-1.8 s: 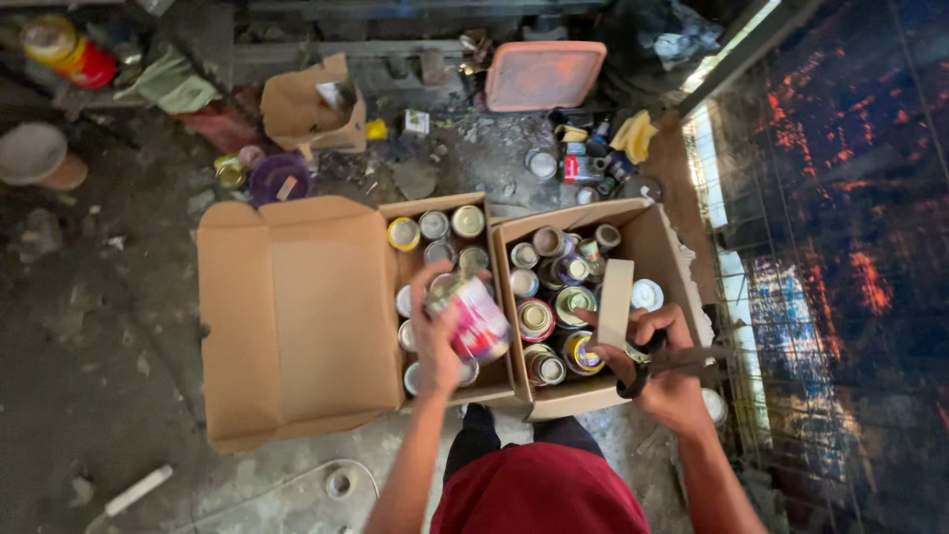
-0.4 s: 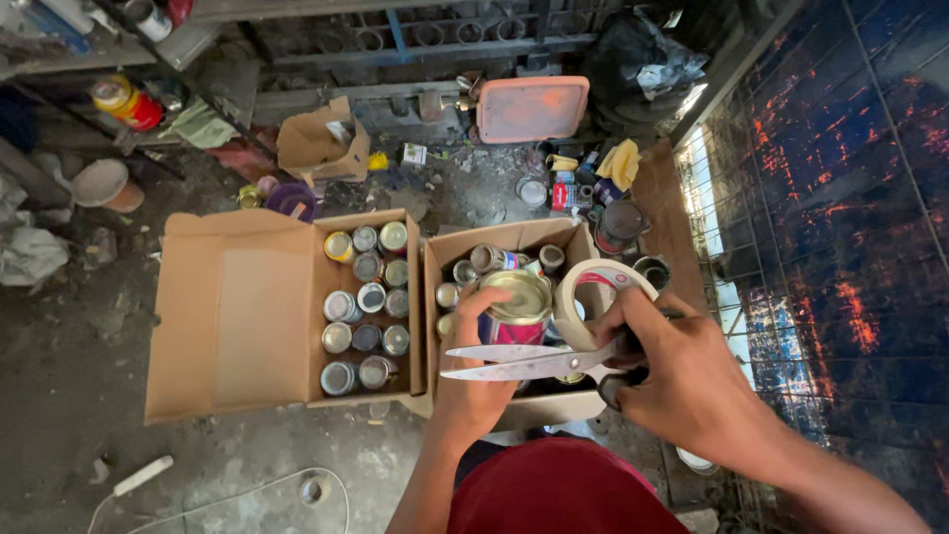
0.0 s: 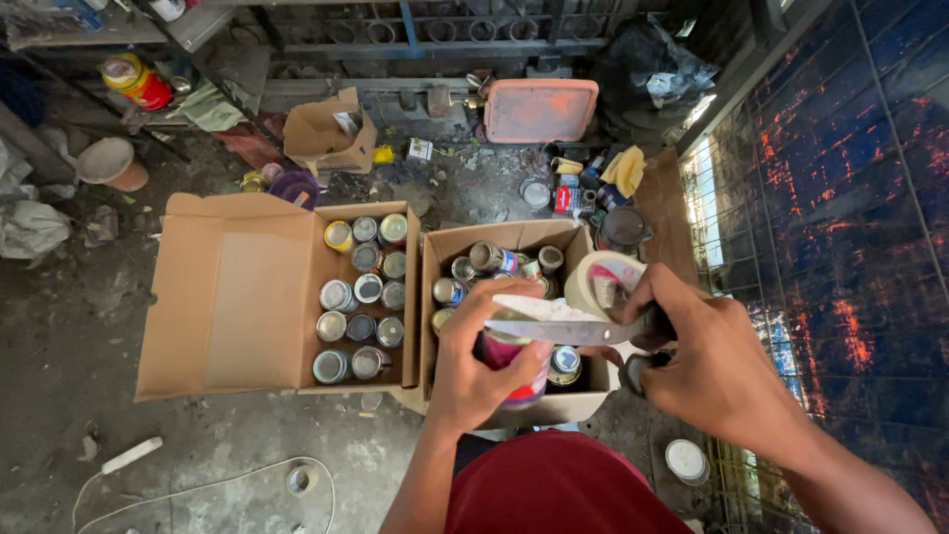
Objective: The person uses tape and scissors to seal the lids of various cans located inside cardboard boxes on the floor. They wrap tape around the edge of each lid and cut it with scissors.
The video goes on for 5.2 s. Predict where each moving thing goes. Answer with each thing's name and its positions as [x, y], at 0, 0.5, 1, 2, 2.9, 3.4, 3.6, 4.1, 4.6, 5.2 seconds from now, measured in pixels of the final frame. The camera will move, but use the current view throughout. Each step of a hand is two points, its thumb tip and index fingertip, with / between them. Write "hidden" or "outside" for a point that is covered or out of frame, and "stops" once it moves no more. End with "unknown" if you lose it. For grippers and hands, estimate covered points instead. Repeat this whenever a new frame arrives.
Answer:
pink and blue tin can with gold lid: [515, 356] [516, 314] [513, 319] [524, 300] [508, 286] [516, 275] [517, 274] [511, 276] [514, 284] [521, 270]
roll of masking tape: [609, 292] [606, 280] [610, 287] [637, 272] [617, 283] [616, 272] [617, 275] [622, 267] [639, 290] [649, 287]
black-handled scissors: [601, 332] [570, 356] [581, 367] [617, 339] [632, 355] [604, 338] [598, 339] [610, 286] [652, 361] [638, 344]
left hand: [544, 345]/[533, 295] [559, 325]/[549, 297] [554, 332]/[551, 307] [561, 309]/[562, 290] [544, 327]/[499, 224] [564, 307]/[511, 210] [557, 297]/[511, 219] [545, 302]/[523, 229] [539, 301]/[523, 249] [542, 292]/[517, 209]
right hand: [642, 361]/[637, 306] [615, 362]/[616, 317] [596, 357]/[622, 329] [641, 350]/[657, 312] [622, 342]/[651, 308] [641, 349]/[641, 299] [637, 352]/[646, 302] [634, 323]/[667, 258] [683, 373]/[689, 306] [675, 369]/[687, 298]

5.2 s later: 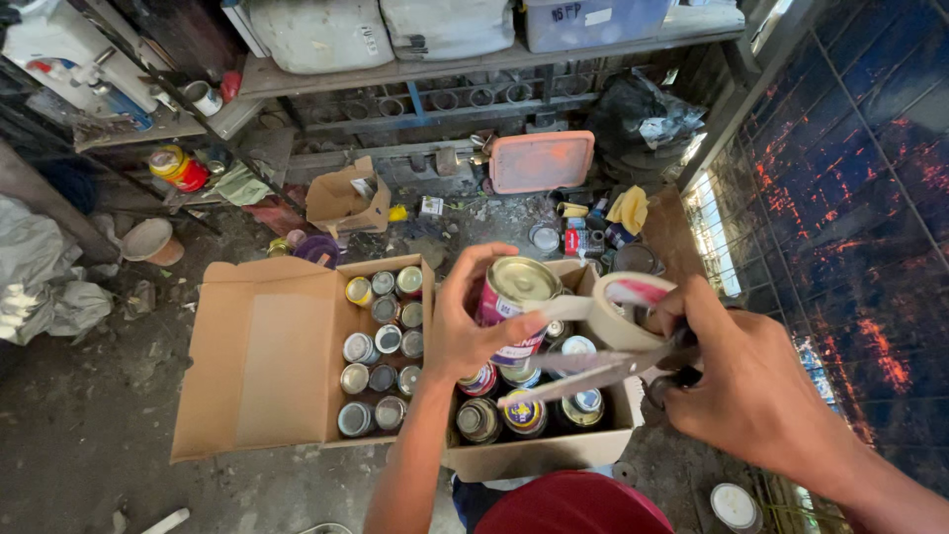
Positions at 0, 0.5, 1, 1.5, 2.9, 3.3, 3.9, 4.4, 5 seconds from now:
pink and blue tin can with gold lid: [517, 304] [510, 304] [514, 303] [520, 305] [537, 297] [532, 294] [541, 306] [565, 286] [538, 273]
roll of masking tape: [633, 310] [647, 281] [640, 261] [637, 280] [653, 247] [646, 281] [657, 253] [674, 248] [669, 246]
black-handled scissors: [630, 363] [618, 319] [600, 296] [649, 301] [626, 270] [683, 270] [644, 265] [650, 259] [631, 270]
left hand: [537, 322]/[510, 252] [531, 334]/[512, 249] [517, 335]/[517, 266] [510, 355]/[523, 274] [521, 323]/[554, 274] [506, 324]/[549, 274] [525, 358]/[546, 277] [559, 342]/[552, 250] [559, 326]/[537, 257]
right hand: [667, 384]/[667, 317] [660, 347]/[667, 273] [636, 326]/[657, 254] [689, 340]/[676, 268] [662, 308]/[688, 247] [680, 307]/[692, 252] [681, 308]/[697, 233] [692, 304]/[712, 239] [682, 306]/[695, 239]

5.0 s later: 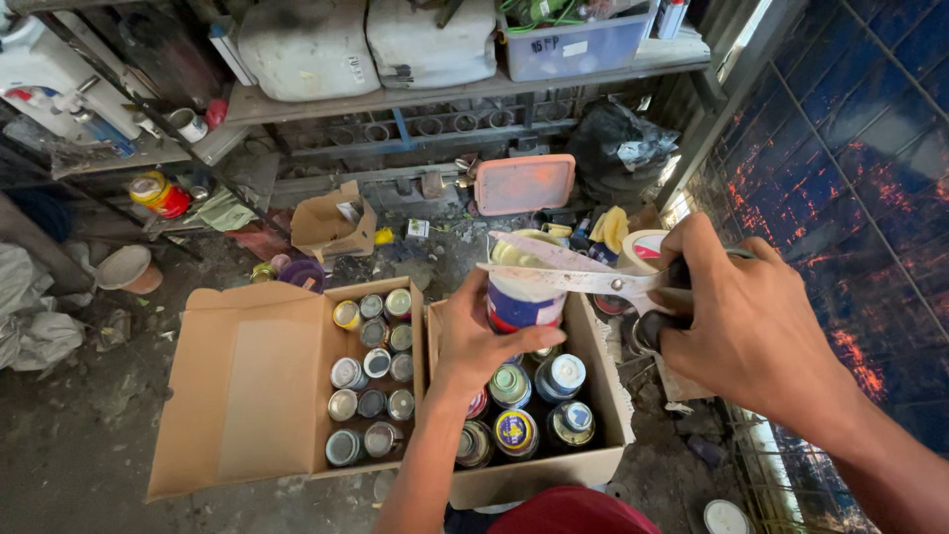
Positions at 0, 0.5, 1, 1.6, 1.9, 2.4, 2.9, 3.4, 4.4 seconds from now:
pink and blue tin can with gold lid: [528, 289] [526, 303] [514, 314] [508, 305] [510, 308] [516, 306] [504, 299] [503, 308] [496, 298]
roll of masking tape: [651, 260] [623, 250] [639, 256] [673, 266] [637, 269] [657, 262] [644, 281] [631, 286] [630, 262]
black-handled scissors: [617, 283] [598, 265] [610, 276] [623, 327] [626, 320] [625, 307] [642, 333] [652, 307] [645, 303]
left hand: [550, 340]/[526, 274] [535, 344]/[547, 289] [533, 356]/[547, 296] [511, 353]/[516, 292] [516, 372]/[536, 286] [516, 346]/[525, 283] [515, 351]/[524, 282] [500, 349]/[515, 286] [502, 347]/[506, 266]
right hand: [666, 317]/[675, 252] [652, 307]/[651, 235] [673, 315]/[675, 247] [677, 341]/[684, 274] [674, 349]/[679, 275] [668, 334]/[683, 263] [678, 367]/[675, 289] [675, 347]/[675, 286] [669, 338]/[672, 269]

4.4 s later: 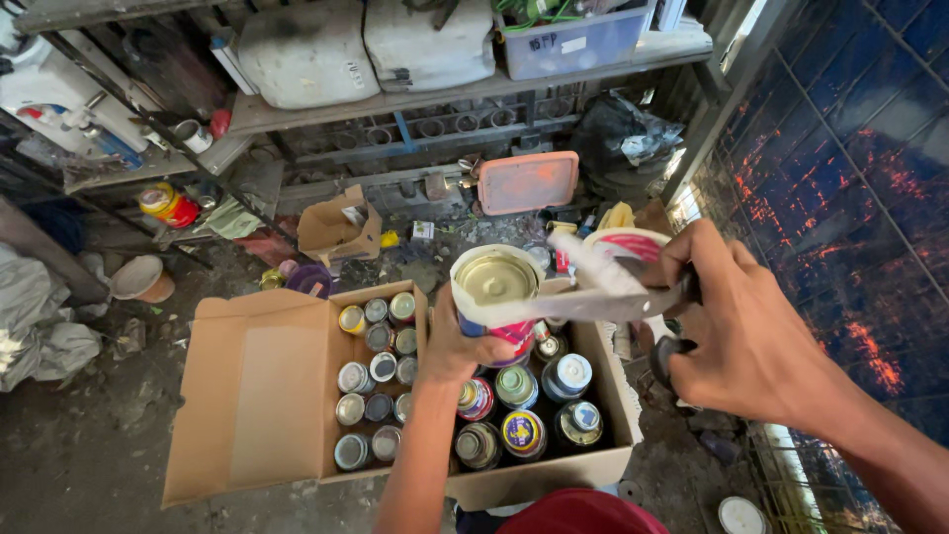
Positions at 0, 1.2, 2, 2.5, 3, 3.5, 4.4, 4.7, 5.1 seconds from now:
pink and blue tin can with gold lid: [495, 301] [509, 303] [509, 291] [501, 286] [493, 288] [495, 290] [486, 292] [486, 301] [480, 281]
roll of masking tape: [629, 263] [633, 263] [643, 274] [634, 281] [610, 294] [621, 308] [609, 263] [608, 273] [586, 304]
black-handled scissors: [645, 304] [611, 305] [609, 315] [606, 327] [630, 314] [635, 284] [715, 318] [716, 329] [642, 303]
left hand: [503, 351]/[505, 269] [509, 348]/[528, 276] [519, 319]/[505, 256] [537, 319]/[479, 218] [540, 316]/[470, 210] [544, 323]/[468, 205] [541, 304]/[448, 216] [546, 313]/[447, 225] [531, 304]/[452, 192]
right hand: [670, 338]/[671, 270] [648, 339]/[664, 274] [652, 344]/[664, 280] [647, 358]/[654, 286] [659, 349]/[660, 290] [614, 319]/[657, 285] [597, 284]/[681, 293] [598, 293]/[684, 303] [579, 315]/[635, 276]

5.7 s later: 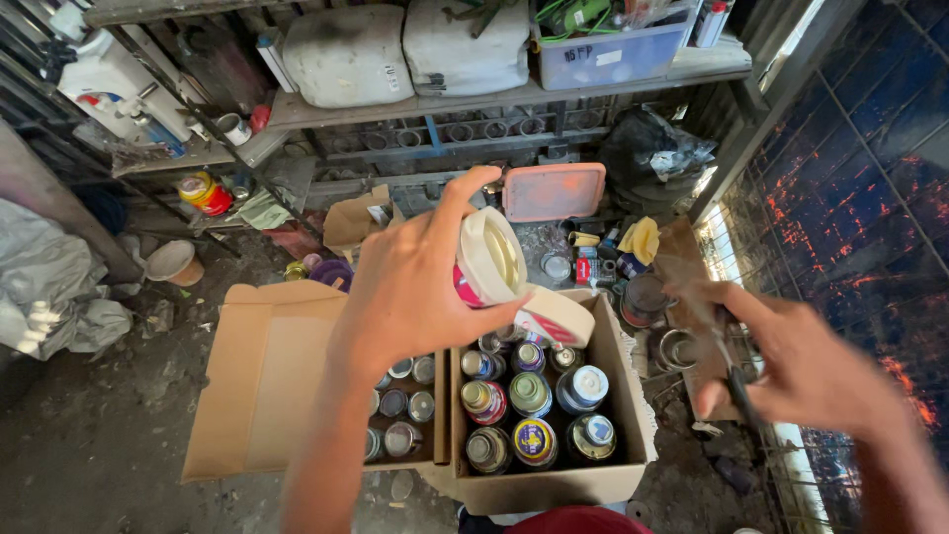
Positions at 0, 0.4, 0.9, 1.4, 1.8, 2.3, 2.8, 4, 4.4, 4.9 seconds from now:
pink and blue tin can with gold lid: [483, 263] [505, 265] [512, 261] [505, 251] [512, 258] [404, 241] [494, 290] [531, 319] [529, 330] [527, 345]
roll of masking tape: [553, 319] [520, 353] [526, 347] [541, 326] [531, 347] [597, 284] [621, 286] [599, 297] [596, 299] [587, 304]
black-handled scissors: [727, 353] [636, 304] [599, 292] [633, 288] [615, 271] [700, 283] [705, 290] [675, 279] [674, 269] [631, 264]
left hand: [525, 298]/[492, 167] [535, 305]/[525, 173] [544, 298]/[534, 171] [533, 292]/[519, 164] [548, 304]/[532, 169] [480, 273]/[380, 167] [548, 327]/[476, 212] [585, 392]/[496, 233] [579, 398]/[493, 241] [552, 434]/[510, 249]
right hand: [682, 380]/[678, 284] [666, 381]/[625, 256] [628, 353]/[607, 252] [641, 349]/[645, 243] [556, 307]/[598, 294] [633, 273]/[672, 284] [581, 324]/[643, 297] [574, 359]/[622, 298] [587, 346]/[619, 291] [592, 357]/[596, 295]

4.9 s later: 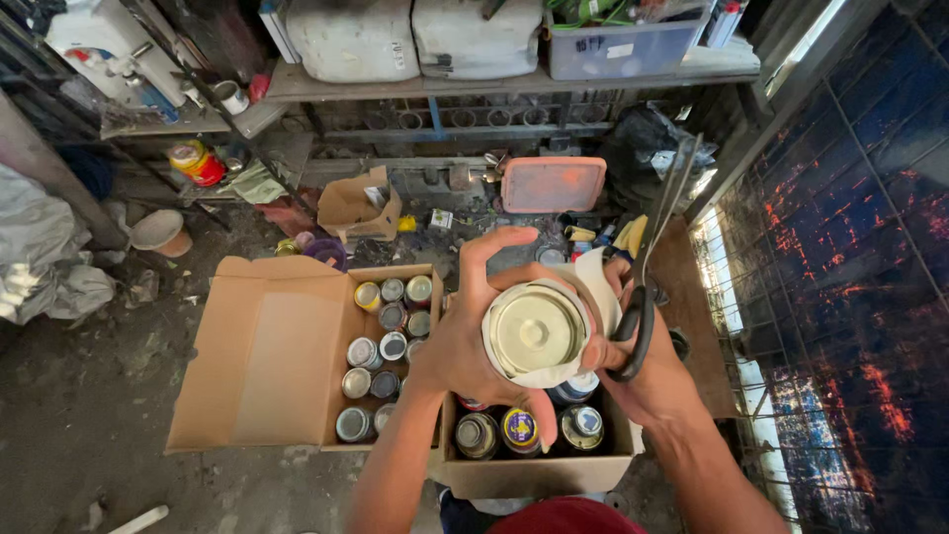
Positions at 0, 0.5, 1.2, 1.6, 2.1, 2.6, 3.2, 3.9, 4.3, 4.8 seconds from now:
pink and blue tin can with gold lid: [534, 334] [543, 352] [541, 355] [551, 303] [535, 321] [532, 319] [538, 332] [533, 366] [545, 360] [538, 344]
roll of masking tape: [596, 297] [593, 318] [593, 321] [608, 290] [588, 312] [594, 311] [596, 322] [592, 337] [604, 347] [590, 325]
black-handled scissors: [644, 260] [617, 267] [623, 270] [666, 271] [632, 267] [654, 270] [649, 283] [632, 289] [655, 296] [633, 280]
left hand: [555, 424]/[524, 235] [539, 447]/[549, 264] [544, 426]/[559, 312] [580, 383]/[528, 249] [554, 382]/[545, 287] [554, 377]/[544, 285] [548, 395]/[550, 298] [525, 435]/[553, 341] [506, 391]/[533, 306] [558, 394]/[554, 309]
right hand: [599, 350]/[604, 288] [600, 369]/[587, 297] [593, 367]/[600, 301] [603, 317]/[621, 291] [595, 340]/[600, 296] [586, 349]/[616, 306] [602, 339]/[615, 310] [590, 361]/[606, 327] [597, 367]/[615, 326] [574, 352]/[603, 317]

